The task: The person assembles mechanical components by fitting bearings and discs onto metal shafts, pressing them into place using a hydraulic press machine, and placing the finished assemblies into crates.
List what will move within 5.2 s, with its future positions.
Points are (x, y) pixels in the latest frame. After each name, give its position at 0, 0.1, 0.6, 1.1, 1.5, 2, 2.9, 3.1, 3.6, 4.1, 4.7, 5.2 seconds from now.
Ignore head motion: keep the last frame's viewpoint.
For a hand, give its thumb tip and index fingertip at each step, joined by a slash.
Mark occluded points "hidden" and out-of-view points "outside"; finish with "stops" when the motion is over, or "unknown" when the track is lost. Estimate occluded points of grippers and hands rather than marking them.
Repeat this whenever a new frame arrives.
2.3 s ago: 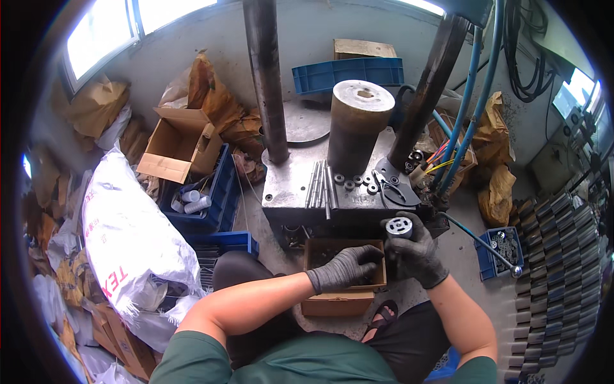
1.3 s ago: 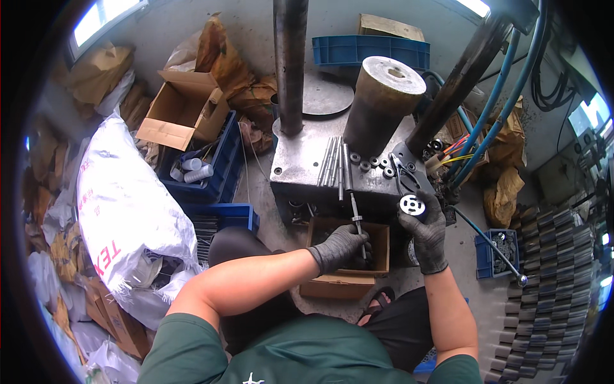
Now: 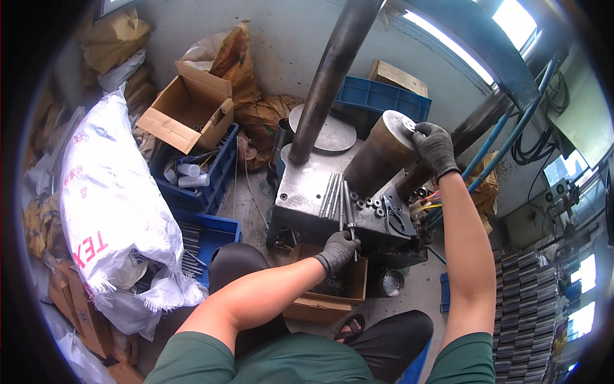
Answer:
steel shaft with bearing: (353, 244) (352, 244) (373, 198) (402, 125) (399, 107) (404, 107) (410, 104) (414, 100) (416, 100) (417, 101) (413, 103) (411, 102)
steel pressing tube: (347, 204) (346, 205) (382, 209) (358, 75) (388, 55) (423, 64) (431, 65) (432, 65) (433, 66) (435, 68) (430, 71) (426, 72)
blue lever with ball knob: (437, 256) (437, 256) (437, 256) (466, 275) (490, 259) (490, 259) (467, 273) (461, 279) (454, 285) (456, 283) (473, 269) (476, 263)
left hand: (359, 242)/(357, 243) (358, 243)/(357, 244) (367, 239)/(368, 218) (402, 117)/(394, 103) (403, 94)/(402, 84) (410, 98)/(413, 89) (416, 106)/(409, 105) (419, 108)/(410, 107) (420, 110)/(410, 109) (421, 111)/(413, 109) (416, 112)/(411, 107) (416, 109)/(410, 105)
right hand: (412, 131)/(415, 127) (407, 128)/(413, 125) (467, 204)/(463, 201) (479, 283)/(483, 283) (497, 215)/(512, 207) (488, 240)/(494, 234) (463, 304)/(459, 290) (453, 316)/(450, 302) (442, 323)/(443, 321) (446, 320)/(445, 316) (484, 277)/(483, 269) (497, 252)/(501, 239)

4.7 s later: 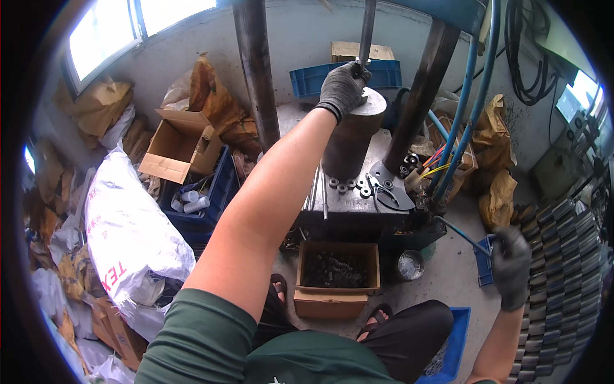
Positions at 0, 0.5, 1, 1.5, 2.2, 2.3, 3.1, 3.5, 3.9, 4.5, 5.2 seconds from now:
slotted metal disc: (363, 98) (363, 98) (363, 98) (363, 98) (363, 98) (363, 98) (363, 98) (363, 98) (363, 98) (359, 98) (347, 261)
steel shaft with bearing: (363, 69) (360, 70) (362, 70) (362, 72) (360, 87) (361, 87) (361, 87) (361, 87) (360, 88) (361, 87) (342, 256)
steel pressing tube: (367, 30) (363, 33) (362, 36) (363, 41) (362, 44) (362, 44) (362, 45) (362, 45) (362, 47) (367, 42) (339, 207)
blue lever with ball knob: (467, 237) (475, 227) (459, 251) (458, 247) (459, 256) (460, 253) (460, 251) (461, 249) (476, 217) (480, 195) (464, 240)
left hand: (368, 77)/(363, 74) (367, 74)/(361, 72) (369, 76)/(363, 73) (371, 79)/(361, 71) (365, 64)/(363, 69) (365, 65)/(363, 70) (365, 67)/(364, 73) (366, 68)/(364, 72) (365, 67)/(365, 69) (371, 75)/(371, 71) (347, 226)/(352, 238)
right hand: (499, 243)/(496, 233) (511, 209)/(513, 191) (469, 298)/(465, 288) (472, 299)/(468, 279) (464, 304)/(463, 300) (465, 301)/(465, 295) (470, 299)/(466, 287) (473, 293)/(469, 280) (521, 178)/(519, 168) (508, 128)/(512, 131) (489, 248)/(494, 238)

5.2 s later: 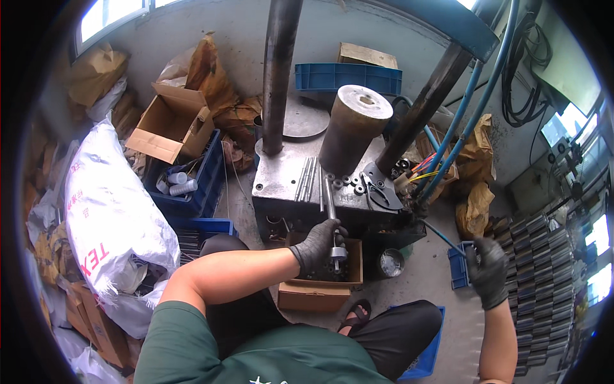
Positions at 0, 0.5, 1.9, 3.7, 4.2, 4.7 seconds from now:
slotted metal disc: (339, 253) (339, 260) (277, 155) (283, 153) stops
steel shaft with bearing: (337, 248) (334, 253) (267, 152) stops
steel pressing tube: (330, 202) (328, 200) (340, 187) stops
blue lever with ball knob: (447, 240) (458, 245) stops
left hand: (339, 220)/(345, 232) (338, 225)/(345, 239) (279, 162)/(271, 156) (325, 191)/(326, 178) (326, 212)/(329, 196) (355, 223)/(362, 210)
right hand: (473, 246)/(478, 238) (383, 246)/(385, 238) (374, 273)/(373, 269) (333, 197)/(338, 190) (365, 206)/(363, 202) (370, 210)/(354, 206)

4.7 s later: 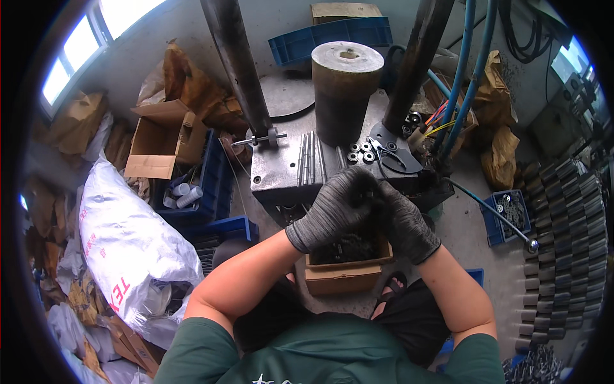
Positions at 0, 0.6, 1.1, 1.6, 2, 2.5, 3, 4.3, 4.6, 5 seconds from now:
small ball bearing: hidden hidden hidden (379, 204) (376, 208) (378, 197) (406, 172) (390, 172) (400, 171) (410, 164)
steel shaft: hidden hidden hidden hidden hidden hidden hidden (372, 189) (387, 195) (393, 201)
left hand: (368, 200)/(373, 184) (375, 209)/(378, 188) (373, 210)/(377, 188) (376, 203)/(374, 191) (374, 205)/(370, 185) (357, 181)/(355, 166) (293, 166)/(283, 151) (389, 194)/(396, 185) (392, 214)/(388, 205) (389, 227)/(385, 220)
right hand: (382, 183)/(364, 180) (388, 185)/(374, 181) (374, 207)/(374, 180) (377, 214)/(376, 186) (374, 216)/(371, 192) (373, 206)/(379, 185) (408, 177)/(407, 168) (397, 173)/(386, 172) (408, 170)/(396, 165) (416, 172)/(411, 158)

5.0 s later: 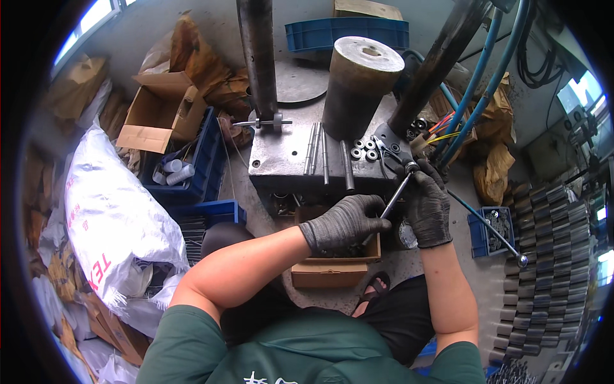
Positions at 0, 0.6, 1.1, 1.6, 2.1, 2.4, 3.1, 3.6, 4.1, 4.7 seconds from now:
small ball bearing: (412, 167) (404, 180) (404, 181) (389, 186) hidden hidden hidden hidden hidden hidden
steel shaft: (393, 202) (390, 202) (390, 204) (396, 183) (449, 239) (436, 319) hidden hidden hidden (433, 334)
left hand: (387, 227)/(382, 220) (384, 224)/(380, 214) (383, 224)/(383, 212) (384, 212)/(385, 195) (358, 201)/(359, 193) (314, 165)/(317, 156) (226, 137)/(229, 135) (236, 148)/(238, 144) (245, 158)/(247, 153) (295, 175)/(298, 170)
right hand: (419, 176)/(415, 162) (412, 174)/(399, 169) (412, 175)/(398, 174) (397, 183)/(379, 177) (449, 239)/(441, 238) (432, 320)/(430, 320) (422, 328)/(425, 329) (427, 326)/(425, 331) (422, 318)/(417, 327) (451, 317)/(445, 317)

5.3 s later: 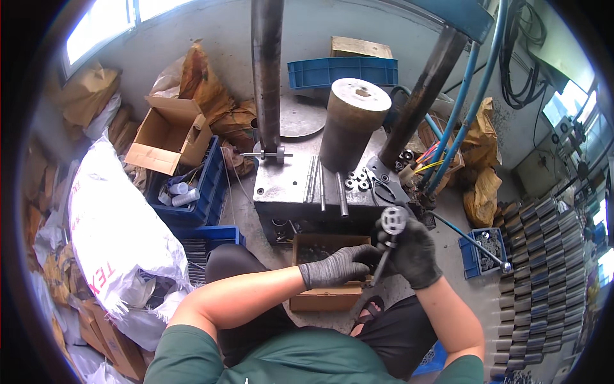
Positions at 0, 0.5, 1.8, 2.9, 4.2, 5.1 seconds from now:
steel pressing tube: (342, 194) (342, 194) (340, 194) (322, 74) (367, 26) (369, 25)
blue lever with ball knob: (468, 237) (468, 237) (468, 237) (469, 220) (456, 229) (448, 246)
small ball bearing: hidden (366, 251) (353, 218) hidden (360, 56) (362, 56)
steel shaft: (382, 263) (366, 251) (355, 232) (351, 129) (357, 72) (361, 69)
slotted metal disc: (393, 221) (407, 197) (369, 90) (361, 91) stops
left hand: (371, 269)/(380, 258) (365, 271)/(368, 269) (360, 233)/(352, 219) (353, 122)/(350, 99) (364, 72)/(361, 65) (366, 67)/(361, 70)
right hand: (414, 222)/(397, 204) (409, 201)/(412, 191) (362, 94)/(374, 87) (498, 204)/(506, 189) (473, 261)/(470, 245) (456, 288)/(457, 288)

